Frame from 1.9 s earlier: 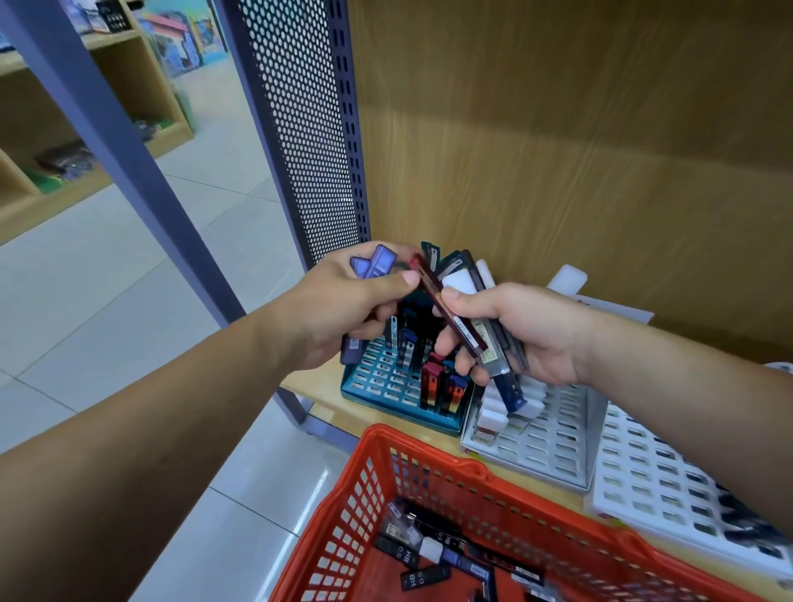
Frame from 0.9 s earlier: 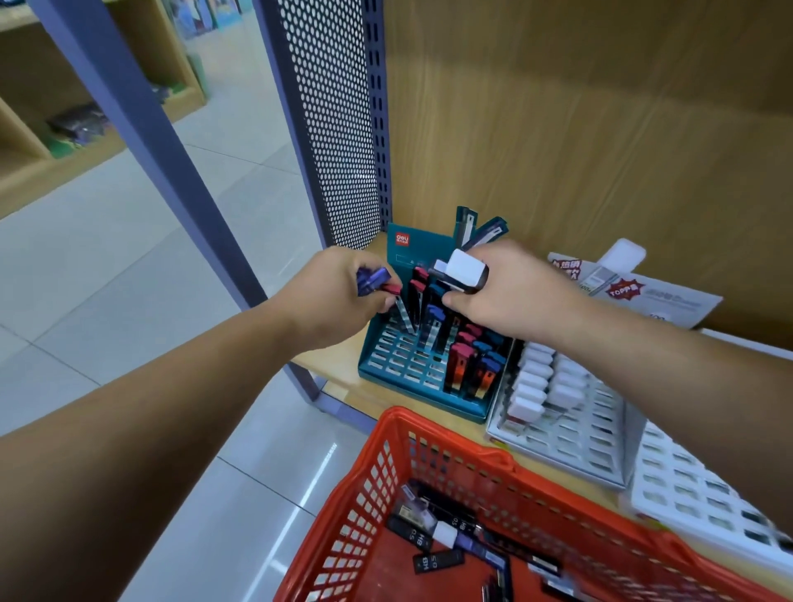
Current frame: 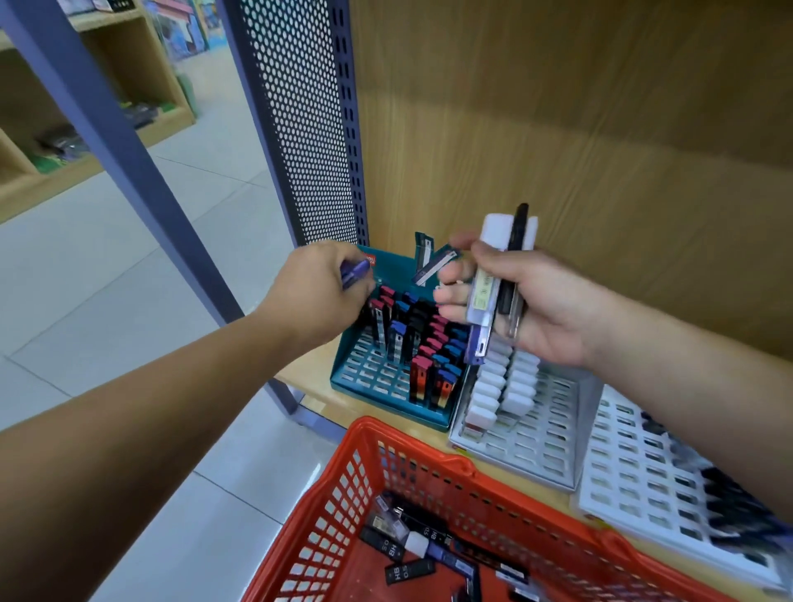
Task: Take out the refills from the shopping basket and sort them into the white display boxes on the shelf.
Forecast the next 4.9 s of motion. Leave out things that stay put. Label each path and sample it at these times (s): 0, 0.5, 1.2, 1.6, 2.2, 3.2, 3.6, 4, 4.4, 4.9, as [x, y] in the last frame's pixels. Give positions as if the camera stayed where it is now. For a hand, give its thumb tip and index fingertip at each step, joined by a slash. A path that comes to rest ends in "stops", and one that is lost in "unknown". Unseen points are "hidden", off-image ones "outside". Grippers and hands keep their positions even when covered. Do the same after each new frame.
slim blue-capped refill tube: [477, 340] [461, 311] [413, 302] [378, 337] [397, 352] [402, 350] hidden hidden hidden hidden
black HB refill case: [512, 258] [504, 236] [479, 269] [485, 311] [495, 332] [485, 346] [456, 333] [470, 316] [541, 366] [531, 316]
white-capped clear refill case: [488, 267] [473, 240] [473, 279] [471, 291] [475, 311] [444, 336] [449, 353] [572, 320] [656, 254] [628, 268]
white-capped clear refill case: [522, 273] [507, 255] [493, 284] [496, 294] [510, 316] [500, 316] [500, 326] [581, 326] [660, 267] [628, 282]
purple refill case: [356, 272] [405, 347] [341, 331] [344, 310] [375, 334] [382, 286] [377, 304] [373, 344] [487, 429] [513, 394]
purple refill case: [364, 308] [391, 321] [331, 306] [330, 307] hidden hidden [357, 290] [372, 294] [489, 360] hidden
left hand: [370, 282]/[368, 283] [462, 333]/[446, 353] [407, 339]/[406, 299] [366, 316]/[363, 318] [377, 340]/[392, 333] [424, 282]/[411, 311] [412, 314]/[403, 310] [422, 309]/[427, 312] [537, 399]/[547, 391] [571, 312]/[564, 353]
right hand: [466, 250]/[444, 248] [460, 219]/[431, 212] [440, 276]/[437, 284] [439, 285]/[432, 315] [459, 310]/[440, 319] [453, 350]/[450, 353] [461, 374]/[473, 368] [505, 293]/[545, 334] [611, 275]/[618, 283] [581, 219]/[552, 263]

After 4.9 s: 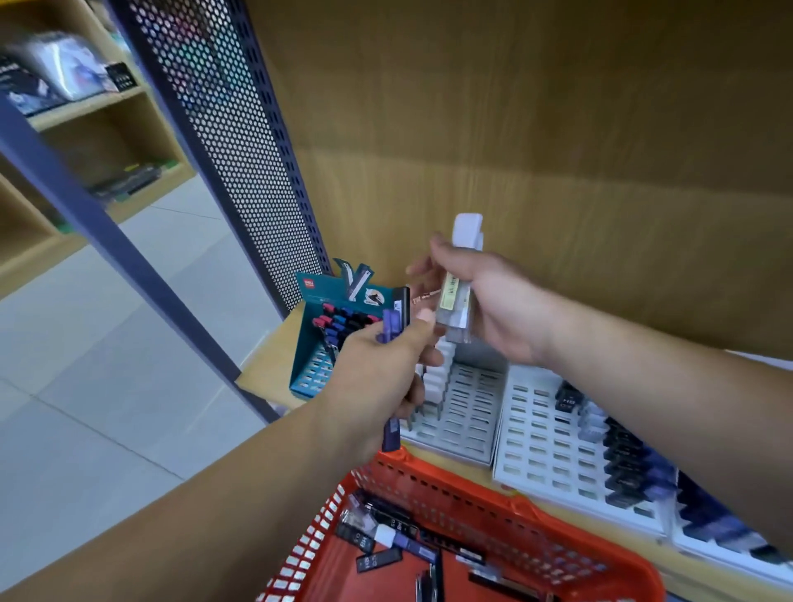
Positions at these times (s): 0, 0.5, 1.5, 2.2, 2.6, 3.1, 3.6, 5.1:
black HB refill case: [403, 317] [390, 326] [380, 358] [372, 386] [374, 387] [382, 397] [375, 400] outside
white-capped clear refill case: [457, 273] [452, 318] [459, 368] [424, 409] [423, 417] hidden hidden hidden
white-capped clear refill case: [470, 283] [424, 316] [407, 365] [399, 392] [396, 394] [426, 432] [428, 424] [436, 569]
purple refill case: [392, 379] [375, 386] [353, 411] [338, 435] [335, 433] [342, 440] [325, 455] outside
left hand: [429, 310]/[435, 344] [432, 345]/[430, 350] [397, 390]/[393, 383] [393, 419]/[378, 412] [390, 424]/[376, 415] [400, 409]/[393, 422] [381, 411]/[384, 423] outside
right hand: [427, 239]/[412, 274] [431, 283]/[438, 307] [447, 358]/[467, 351] [418, 406]/[440, 410] [415, 403]/[433, 361] [434, 393]/[444, 397] [429, 407]/[439, 406] outside

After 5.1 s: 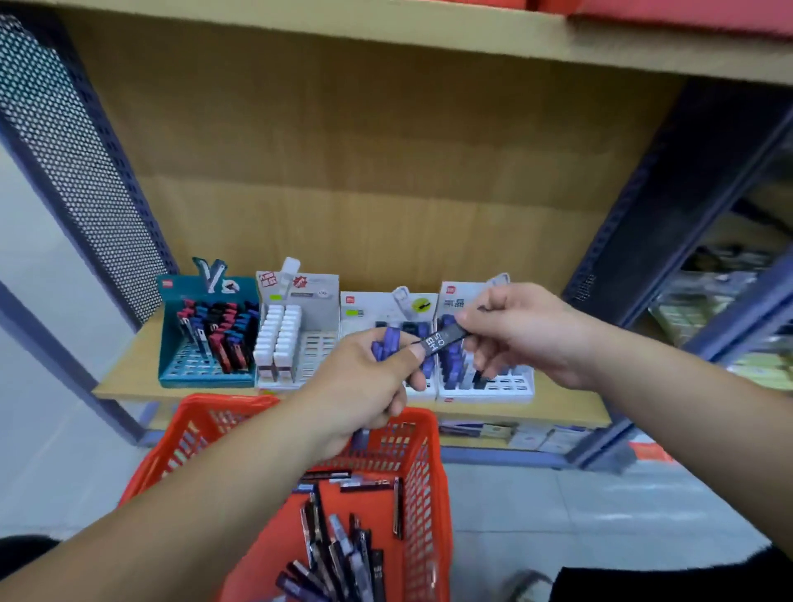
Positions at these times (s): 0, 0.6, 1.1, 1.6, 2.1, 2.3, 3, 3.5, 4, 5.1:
black HB refill case: [440, 340] [529, 357] [504, 352] [496, 366] hidden hidden hidden hidden hidden hidden
purple refill case: [375, 387] [474, 357] [462, 382] [461, 369] [490, 356] [499, 352] [546, 338] [522, 357] [522, 353] hidden
purple refill case: [378, 351] [489, 318] [486, 352] [483, 336] [495, 316] [508, 319] [509, 341] [496, 355] [460, 367] [442, 364]
left hand: [417, 349]/[421, 360] [494, 328]/[487, 336] [478, 339]/[484, 358] [456, 329]/[456, 337] [462, 312]/[469, 324] [475, 317]/[481, 324] [478, 362]/[482, 355] [473, 368]/[467, 354] [432, 371]/[432, 360] [425, 372]/[432, 370]
right hand: [455, 321]/[463, 329] [521, 351]/[512, 335] [507, 358]/[513, 351] [501, 371]/[499, 366] [468, 368]/[475, 355] [482, 378]/[478, 374] [530, 350]/[528, 344] [521, 358]/[515, 354] [504, 341]/[509, 336] [445, 353]/[447, 335]

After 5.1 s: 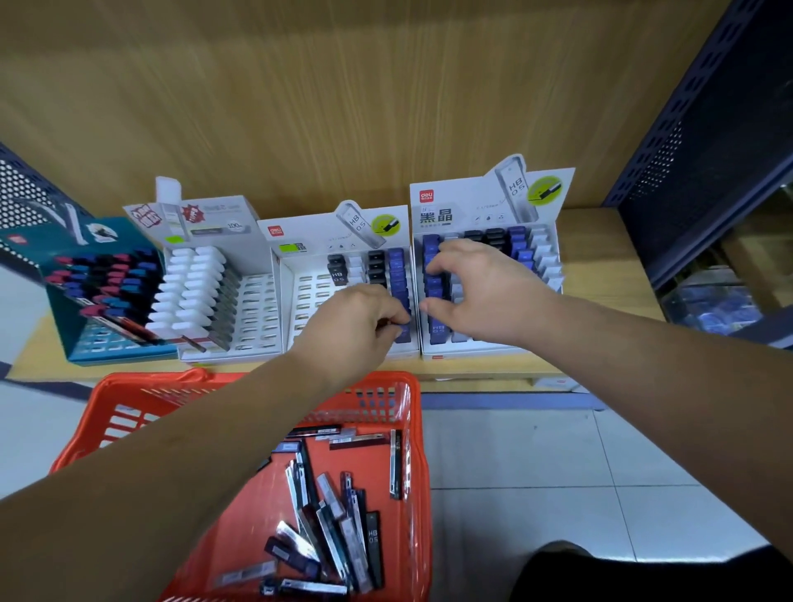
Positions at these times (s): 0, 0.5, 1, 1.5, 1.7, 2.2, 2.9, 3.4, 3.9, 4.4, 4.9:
purple refill case: [403, 328] [374, 361] hidden hidden hidden hidden hidden hidden hidden hidden hidden
bunch of dark refill tubes: hidden [300, 550] [300, 550] [300, 550] [300, 552] [304, 557] [266, 540] [247, 523] [258, 503] [253, 496] [251, 500]
black HB refill case: hidden hidden [298, 567] [298, 567] [284, 580] [269, 562] [249, 538] [265, 501] [267, 505] [276, 517] [245, 510]
slim dark red refill tube: hidden hidden hidden hidden hidden hidden hidden hidden [316, 495] [329, 480] [306, 484]
left hand: [393, 329]/[404, 324] [264, 467]/[273, 461] [248, 553]/[245, 553] [254, 587]/[264, 575] [266, 577]/[270, 573] [286, 601]/[283, 590] [262, 565]/[271, 558] [258, 542]/[248, 543] [272, 529]/[259, 525] [255, 504]/[259, 514] [264, 485]/[266, 505]
right hand: [418, 301]/[427, 269] [288, 472]/[327, 461] [315, 524]/[349, 539] [333, 539]/[365, 552] [327, 544]/[351, 547] [306, 547]/[316, 544] [290, 527]/[308, 511] [297, 493]/[327, 477] [311, 490]/[326, 468] [312, 470]/[328, 468] [293, 479]/[293, 478]

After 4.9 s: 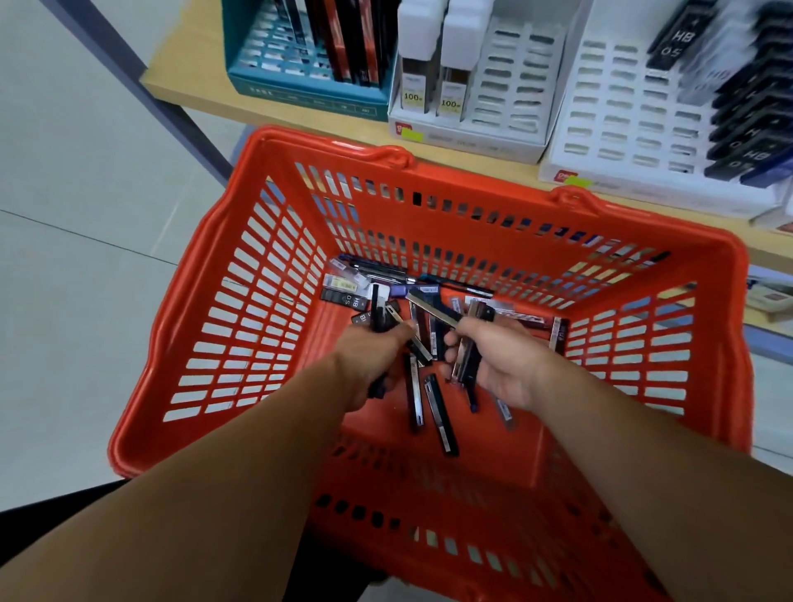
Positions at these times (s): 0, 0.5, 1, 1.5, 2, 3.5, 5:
bunch of dark refill tubes: [378, 338] [382, 322] [390, 319] [387, 320] [404, 320] outside outside
translucent grey refill case: hidden hidden hidden [463, 308] [486, 316] outside outside
black HB refill case: [476, 344] [492, 320] [512, 344] [484, 296] [517, 328] hidden hidden
slim dark red refill tube: [465, 341] [480, 321] [498, 346] [472, 302] [499, 333] outside outside
left hand: [412, 326]/[408, 348] [404, 304]/[402, 317] [419, 323]/[397, 331] [412, 330]/[408, 335] [430, 339]/[433, 337] outside outside
right hand: [452, 331]/[446, 331] [467, 330]/[469, 331] [479, 357]/[491, 362] [446, 317]/[469, 312] [468, 318]/[475, 316] outside outside

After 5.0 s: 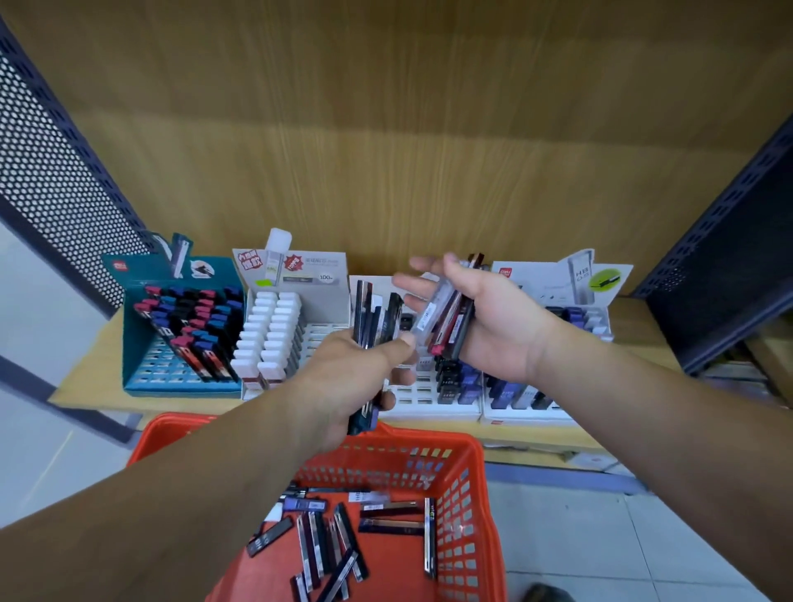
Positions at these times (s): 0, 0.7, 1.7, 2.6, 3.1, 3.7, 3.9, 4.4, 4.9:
bunch of dark refill tubes: [370, 351] [361, 346] [518, 410] [510, 409] [519, 394] [472, 376] [476, 380] [471, 384] [477, 387]
translucent grey refill case: [431, 313] [432, 305] [641, 387] [641, 396] [641, 396] [641, 396] hidden hidden hidden
black HB refill case: [462, 323] [510, 304] [654, 351] [663, 327] [583, 360] [577, 375] [609, 376] [578, 391] [577, 397]
slim dark red refill tube: [454, 307] [490, 275] [633, 341] [644, 317] [587, 327] [528, 339] [545, 363] [546, 377] [564, 363]
left hand: [413, 333]/[409, 349] [402, 334]/[407, 333] [566, 393]/[558, 416] [559, 402]/[548, 418] [574, 370]/[572, 387] [513, 371]/[506, 382] [511, 385]/[507, 396] [511, 386]/[509, 387] [528, 387]/[526, 398]
right hand: [442, 258]/[408, 268] [457, 281]/[441, 280] [626, 363]/[636, 364] [628, 321]/[628, 345] [586, 284]/[532, 294] [595, 344]/[602, 345] [608, 356]/[616, 354] [583, 385]/[591, 380] [581, 383]/[600, 367]

